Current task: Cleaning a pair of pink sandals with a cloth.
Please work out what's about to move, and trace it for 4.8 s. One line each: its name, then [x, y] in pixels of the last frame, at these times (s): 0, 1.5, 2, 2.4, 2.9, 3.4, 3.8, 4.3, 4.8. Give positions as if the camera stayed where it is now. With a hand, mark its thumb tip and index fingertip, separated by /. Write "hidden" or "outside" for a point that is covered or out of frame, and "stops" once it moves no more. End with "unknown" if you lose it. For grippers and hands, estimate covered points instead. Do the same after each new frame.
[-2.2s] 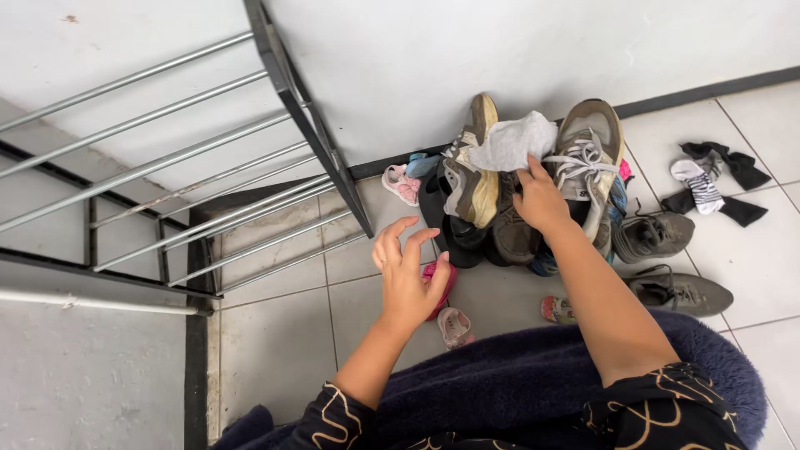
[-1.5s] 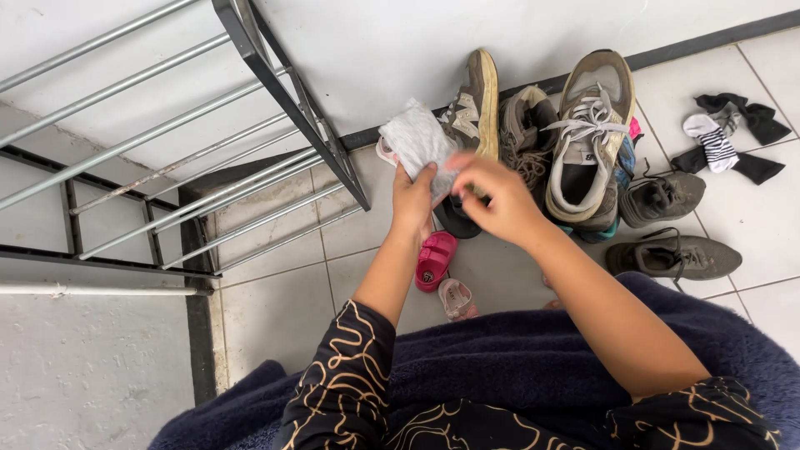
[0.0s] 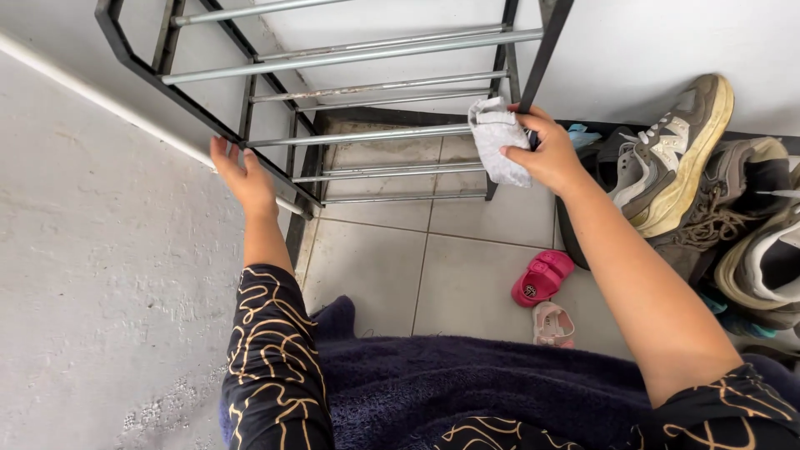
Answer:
light grey cloth: [499, 140] [528, 147] [579, 215] [580, 243] [581, 241] [537, 205] [484, 221] [502, 228] [448, 234]
bright pink child's sandal: [541, 278] [541, 278] [541, 278] [541, 278] [543, 239] [492, 212] [421, 246] [425, 269] [393, 273]
metal shoe rack: [356, 94] [357, 128] [365, 123] stops
left hand: [251, 151]/[216, 132] [256, 217]/[245, 215] [422, 268]/[428, 254] [540, 260]/[541, 262] [523, 246]/[529, 242] [461, 214]/[465, 216] [435, 242]/[443, 241] [413, 234]/[460, 216] [404, 243]/[451, 222]
right hand: [504, 150]/[503, 121] [529, 154]/[526, 128] [580, 215]/[585, 197] [581, 246]/[589, 227] [583, 243]/[593, 226] [544, 210]/[538, 196] [496, 224]/[482, 209] [512, 229]/[495, 208] [458, 262]/[432, 254]

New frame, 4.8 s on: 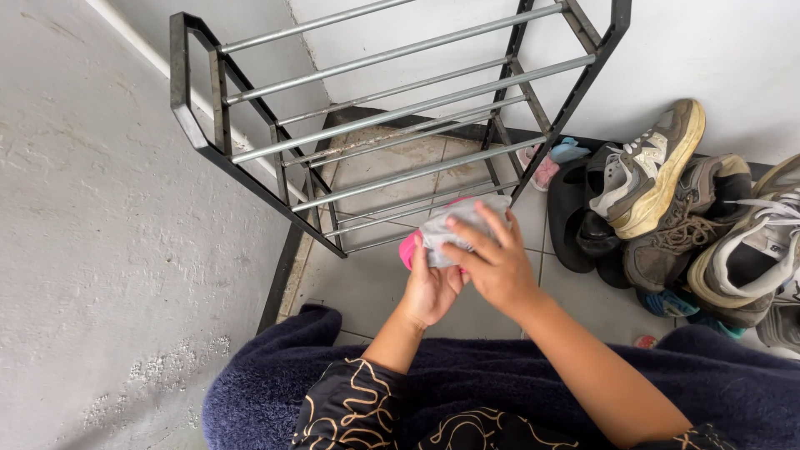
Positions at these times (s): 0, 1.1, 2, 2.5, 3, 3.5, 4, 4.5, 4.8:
light grey cloth: [460, 228] [496, 206] [502, 188] [471, 229] [508, 219] [513, 212] [485, 246] [501, 205] [441, 267]
bright pink child's sandal: [419, 245] [435, 229] [466, 240] [455, 235] [433, 212] [451, 227] [457, 220] [459, 242] [454, 229]
left hand: [416, 236]/[459, 221] [459, 280]/[449, 224] [437, 243]/[453, 225] [428, 231]/[441, 219] [398, 218]/[409, 204] [420, 232]/[468, 216] [412, 235]/[479, 224] [480, 274]/[490, 242] [476, 265]/[484, 243]
right hand: [467, 256]/[444, 245] [512, 231]/[496, 202] [502, 230]/[504, 192] [488, 252]/[480, 244] [516, 243]/[518, 218] [530, 233]/[523, 223] [486, 274]/[489, 272] [523, 244]/[508, 213] [455, 302]/[439, 291]

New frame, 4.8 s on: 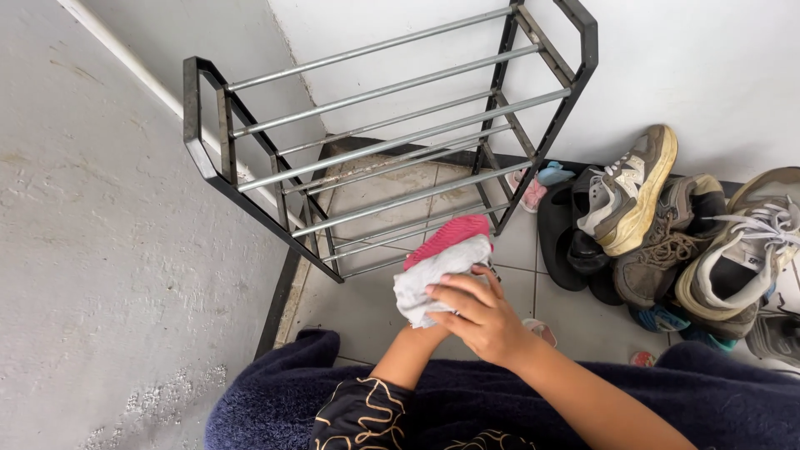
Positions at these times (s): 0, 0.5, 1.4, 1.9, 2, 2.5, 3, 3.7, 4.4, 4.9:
light grey cloth: [438, 279] [551, 206] [494, 249] [446, 303] [447, 301] [475, 265] [521, 227] [518, 224] [471, 244] [497, 207]
bright pink child's sandal: [450, 243] [450, 252] [452, 270] [488, 250] [487, 248] [446, 250] [459, 246] [475, 248] [446, 248] [449, 241]
left hand: [473, 278]/[480, 255] [461, 276]/[475, 252] [470, 293]/[474, 267] [483, 309]/[490, 265] [479, 304]/[487, 266] [490, 285]/[491, 247] [456, 260]/[462, 240] [431, 242]/[457, 247] [432, 249]/[465, 251] [424, 245]/[457, 244]
right hand: [452, 313]/[437, 303] [566, 233]/[555, 201] [521, 261]/[511, 255] [474, 314]/[450, 308] [461, 344]/[458, 339] [486, 296]/[486, 290] [526, 239]/[523, 217] [516, 225]/[508, 208] [470, 269]/[473, 245] [489, 243]/[492, 215]

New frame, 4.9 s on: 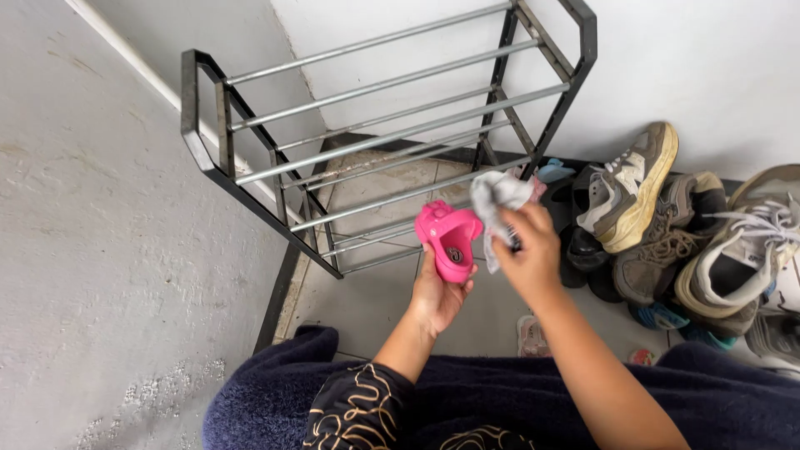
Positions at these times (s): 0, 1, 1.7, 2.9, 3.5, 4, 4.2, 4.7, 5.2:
light grey cloth: [498, 206] [464, 261] [464, 257] [500, 233] [490, 227] [512, 218] [527, 212] [533, 210] [499, 251]
bright pink child's sandal: [449, 240] [430, 231] [438, 230] [438, 236] [446, 251] [465, 262] [481, 266] [460, 245] [435, 237]
left hand: [424, 243]/[457, 242] [420, 247]/[460, 237] [431, 249]/[428, 231] [426, 247]/[429, 231] [440, 257]/[447, 249] [446, 274]/[442, 241] [458, 280]/[458, 246] [457, 264]/[440, 243] [443, 258]/[424, 230]
right hand: [490, 242]/[493, 214] [468, 253]/[474, 226] [474, 279]/[466, 252] [511, 260]/[508, 226] [511, 253]/[497, 222] [524, 247]/[510, 213] [544, 242]/[535, 204] [538, 233]/[542, 194] [512, 267]/[501, 231]

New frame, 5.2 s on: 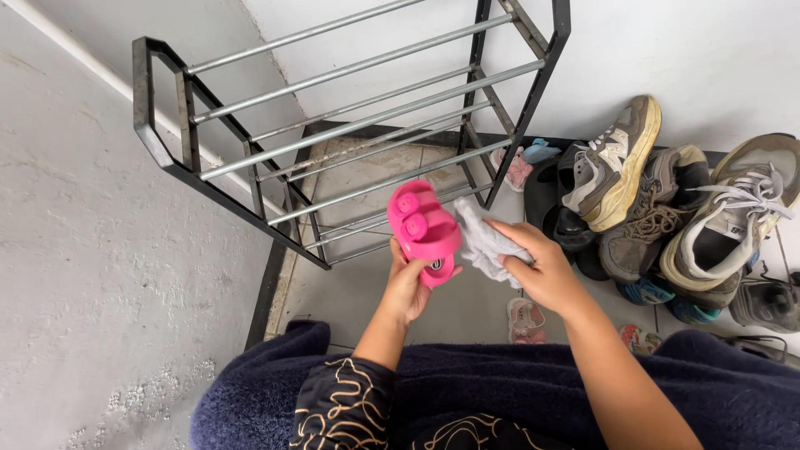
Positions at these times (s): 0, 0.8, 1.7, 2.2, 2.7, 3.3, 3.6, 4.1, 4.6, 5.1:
light grey cloth: [488, 244] [435, 246] [474, 241] [481, 228] [488, 245] [533, 225] [510, 229] [486, 234] [497, 209] [486, 245]
bright pink child's sandal: [422, 231] [394, 221] [411, 243] [412, 232] [430, 244] [443, 250] [451, 254] [445, 266] [451, 264] [450, 278]
left hand: [431, 253]/[412, 224] [400, 237]/[384, 237] [413, 241]/[433, 237] [411, 242]/[410, 235] [409, 252]/[448, 226] [412, 263]/[438, 251] [423, 243]/[449, 244] [447, 268]/[437, 234] [423, 260]/[444, 252] [424, 259]/[447, 259]
right hand: [501, 260]/[489, 223] [459, 291]/[432, 257] [489, 260]/[473, 249] [497, 256]/[485, 220] [505, 236]/[489, 214] [531, 224]/[519, 220] [521, 221]/[525, 202] [495, 231]/[512, 210] [493, 206]/[501, 200] [506, 246]/[475, 237]

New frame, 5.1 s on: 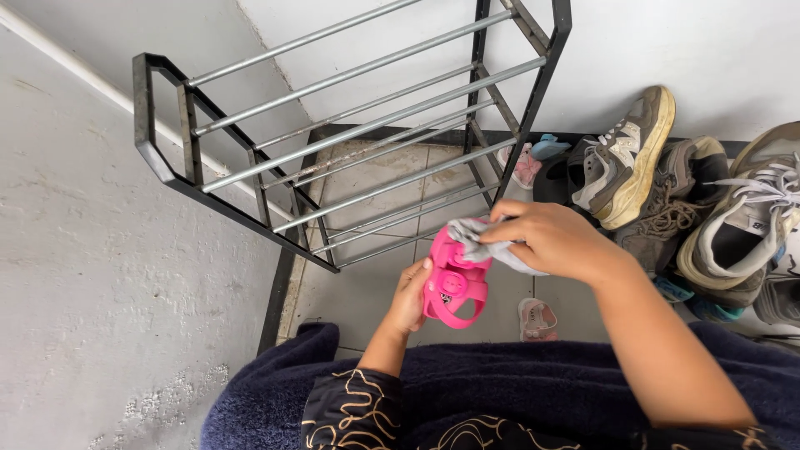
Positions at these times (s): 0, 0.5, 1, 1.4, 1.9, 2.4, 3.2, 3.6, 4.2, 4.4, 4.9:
light grey cloth: [490, 244] [448, 245] [451, 250] [491, 213] [477, 254] [482, 290] [468, 264] [487, 293] [495, 234] [447, 273] [479, 254]
bright pink child's sandal: [456, 278] [447, 246] [431, 219] [407, 231] [437, 227] [434, 223] [435, 233] [442, 221] [409, 224] [427, 221] [452, 224]
left hand: [429, 259]/[452, 258] [425, 251]/[441, 238] [419, 243]/[420, 214] [375, 236]/[408, 220] [413, 237]/[418, 209] [425, 244]/[410, 204] [413, 235]/[421, 214] [424, 230]/[421, 202] [375, 227]/[407, 209] [398, 224]/[437, 216] [426, 226]/[442, 211]
right hand: [511, 244]/[479, 236] [475, 254]/[449, 252] [480, 256]/[454, 248] [514, 237]/[491, 209] [480, 264]/[461, 253] [472, 284]/[455, 268] [464, 271]/[450, 255] [478, 280]/[457, 270] [503, 257]/[486, 232] [470, 285]/[449, 277] [477, 266]/[466, 242]

